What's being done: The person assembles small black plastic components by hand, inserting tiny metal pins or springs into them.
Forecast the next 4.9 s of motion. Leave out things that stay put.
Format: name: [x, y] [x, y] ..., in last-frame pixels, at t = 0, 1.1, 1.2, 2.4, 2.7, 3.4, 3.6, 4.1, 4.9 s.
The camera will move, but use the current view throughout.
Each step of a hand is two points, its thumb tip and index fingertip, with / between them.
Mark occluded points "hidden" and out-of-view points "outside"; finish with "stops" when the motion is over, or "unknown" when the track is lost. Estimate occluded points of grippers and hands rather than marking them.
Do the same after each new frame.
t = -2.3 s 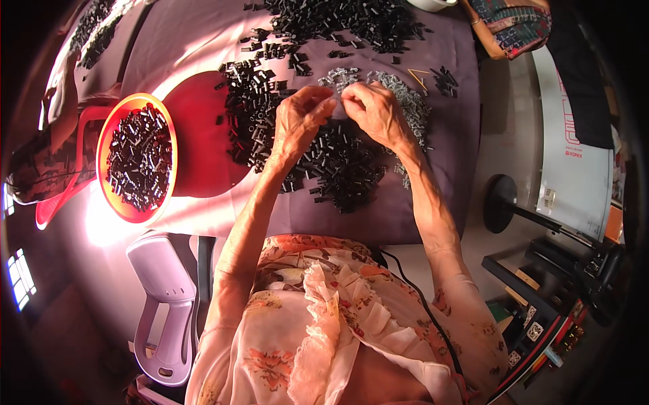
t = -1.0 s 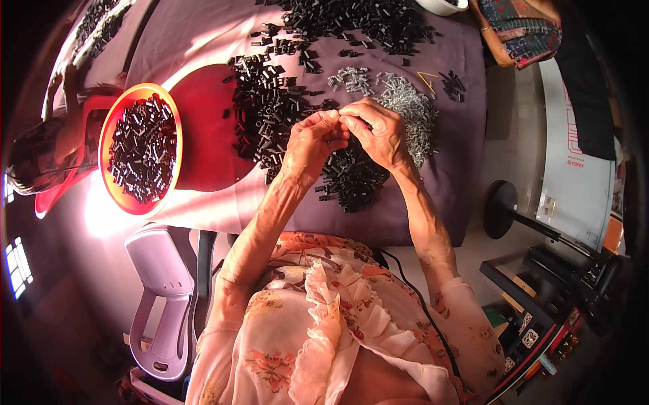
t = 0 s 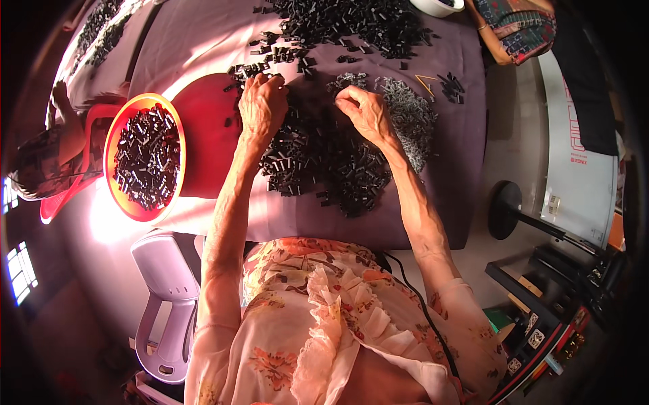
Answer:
small black plastic component: hidden [331, 108] [328, 111] [295, 108] [318, 97] [338, 92] [342, 94] [342, 96] [346, 101]
tiny grey metal pin: hidden hidden hidden hidden hidden [347, 81] [347, 86] [345, 90] [350, 95]
left hand: [286, 89]/[280, 86] [317, 108]/[325, 103] [320, 111]/[327, 107] [291, 113]/[297, 106] [313, 102]/[315, 96] [334, 98]/[338, 90] [338, 100]/[341, 91] [341, 101]/[344, 92] [344, 106]/[345, 97]
right hand: [340, 102]/[341, 100] [342, 102]/[346, 101] [340, 107]/[344, 106] [314, 100]/[315, 97] [327, 102]/[326, 97] [355, 86]/[351, 77] [353, 85]/[350, 76] [351, 91]/[350, 83] [352, 100]/[357, 95]

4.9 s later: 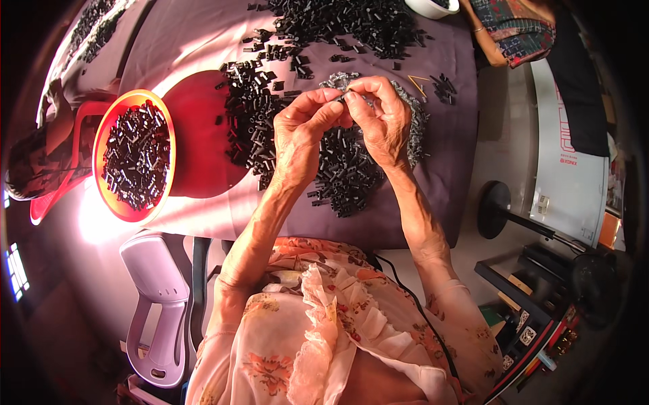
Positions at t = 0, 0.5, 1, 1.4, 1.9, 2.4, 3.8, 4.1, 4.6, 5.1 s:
left hand: [338, 104]/[339, 95] [327, 101]/[335, 95] [328, 100]/[339, 98] [326, 99]/[344, 101] [329, 100]/[346, 103] [329, 103]/[346, 106] [216, 123]/[213, 111] [311, 130]/[313, 122] [303, 123]/[302, 112] [299, 117]/[304, 109]
right hand: [347, 99]/[352, 94] [343, 107]/[348, 87] [340, 112]/[340, 82] [338, 114]/[342, 88] [338, 117]/[345, 92] [342, 119]/[342, 100] [299, 98]/[299, 94] [316, 132]/[314, 133] [331, 95]/[335, 92] [333, 91]/[335, 90]

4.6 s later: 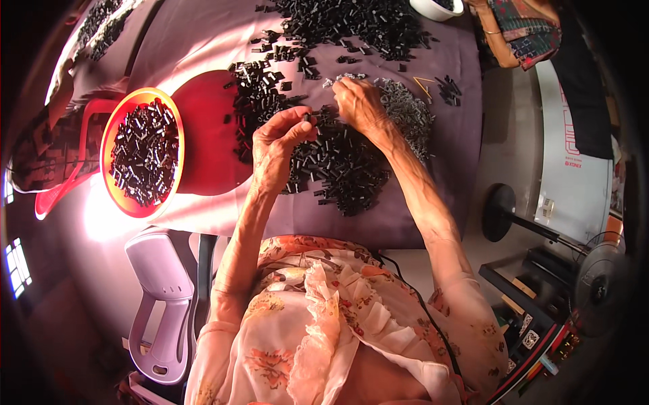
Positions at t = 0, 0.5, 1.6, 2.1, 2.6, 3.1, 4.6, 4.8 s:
small black plastic component: [310, 119] [305, 114] [338, 159] [331, 158] [315, 137] [315, 102] [338, 114] [336, 113]
tiny grey metal pin: hidden hidden hidden hidden hidden [322, 100] [338, 109] [338, 105]
left hand: [309, 123]/[308, 112] [305, 117]/[309, 110] [334, 162]/[337, 156] [328, 161]/[330, 158] [312, 141]/[315, 136] [308, 107]/[314, 100] [334, 118]/[337, 111] [335, 117]/[336, 110]
right hand: [336, 96]/[340, 93] [338, 92]/[340, 91] [341, 140]/[341, 137] [335, 94]/[329, 90] [314, 99]/[315, 97] [331, 100]/[326, 95] [342, 105]/[338, 102] [339, 105]/[337, 101]

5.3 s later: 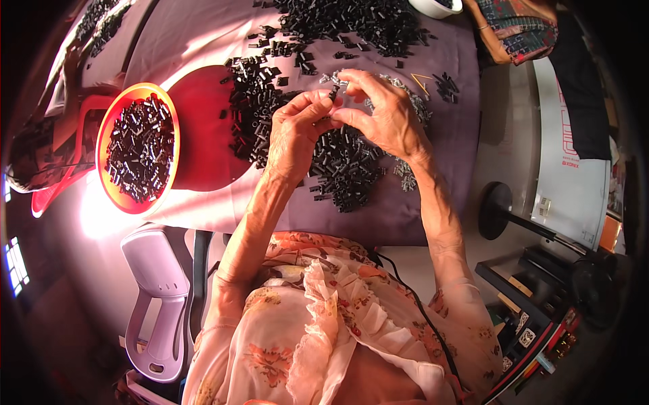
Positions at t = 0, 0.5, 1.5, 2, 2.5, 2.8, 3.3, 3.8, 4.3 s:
small black plastic component: [333, 95] [339, 98] [342, 112] [348, 120] [354, 119] [355, 122] [356, 114] [356, 112] hidden
left hand: [325, 98]/[331, 98] [329, 99]/[338, 98] [329, 108]/[340, 110] [336, 115]/[342, 117] [344, 114]/[348, 117] [345, 116]/[350, 120] [349, 116]/[356, 117] [352, 116]/[355, 113] [356, 120]/[362, 120]
right hand: [338, 113]/[345, 76] [342, 105]/[347, 94] [344, 120]/[357, 111] [349, 128]/[354, 112] [355, 128]/[362, 111] [356, 130]/[361, 114] [354, 126]/[363, 109] [350, 124]/[362, 104] [356, 127]/[369, 117]

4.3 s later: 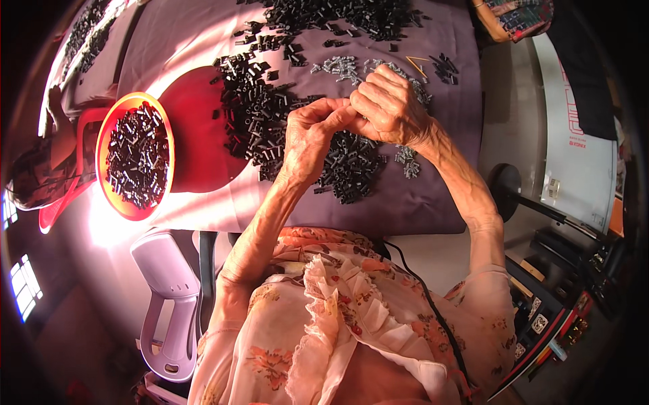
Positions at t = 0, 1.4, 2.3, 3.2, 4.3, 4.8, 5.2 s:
small black plastic component: hidden [319, 127] [314, 92] [318, 117] [279, 84] [304, 72] [319, 72]
left hand: [348, 109]/[355, 108] [312, 136]/[311, 123] [310, 96]/[313, 91] [314, 123]/[318, 117] [280, 91]/[284, 83] [303, 77]/[305, 69] [317, 79]/[320, 70]
right hand: [350, 115]/[362, 105] [323, 134]/[322, 125] [340, 85]/[339, 84] [323, 80]/[319, 75] [293, 58]/[293, 56] [320, 52]/[314, 49] [325, 60]/[320, 56]

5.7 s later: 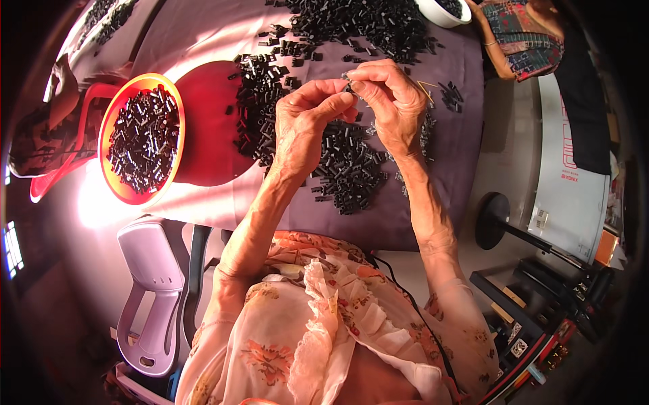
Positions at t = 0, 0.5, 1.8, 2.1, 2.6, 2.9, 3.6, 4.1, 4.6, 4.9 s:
small black plastic component: [348, 89] [350, 86] [352, 102] [354, 102] [356, 107] [355, 109] [356, 115] hidden hidden hidden
left hand: [348, 95]/[350, 88] [346, 94]/[350, 89] [339, 94]/[354, 97] [341, 94]/[359, 98] [344, 99]/[359, 103] [344, 101]/[358, 105] [345, 106]/[359, 110] [325, 107]/[333, 114] [144, 129]/[138, 123] [183, 116]/[179, 102]
right hand: [355, 82]/[354, 75] [363, 94]/[360, 66] [350, 110]/[357, 87] [353, 113]/[360, 90] [355, 116]/[364, 95] [357, 116]/[361, 95] [359, 122]/[368, 117] [349, 125]/[351, 98] [336, 102]/[335, 102] [330, 104]/[330, 99]

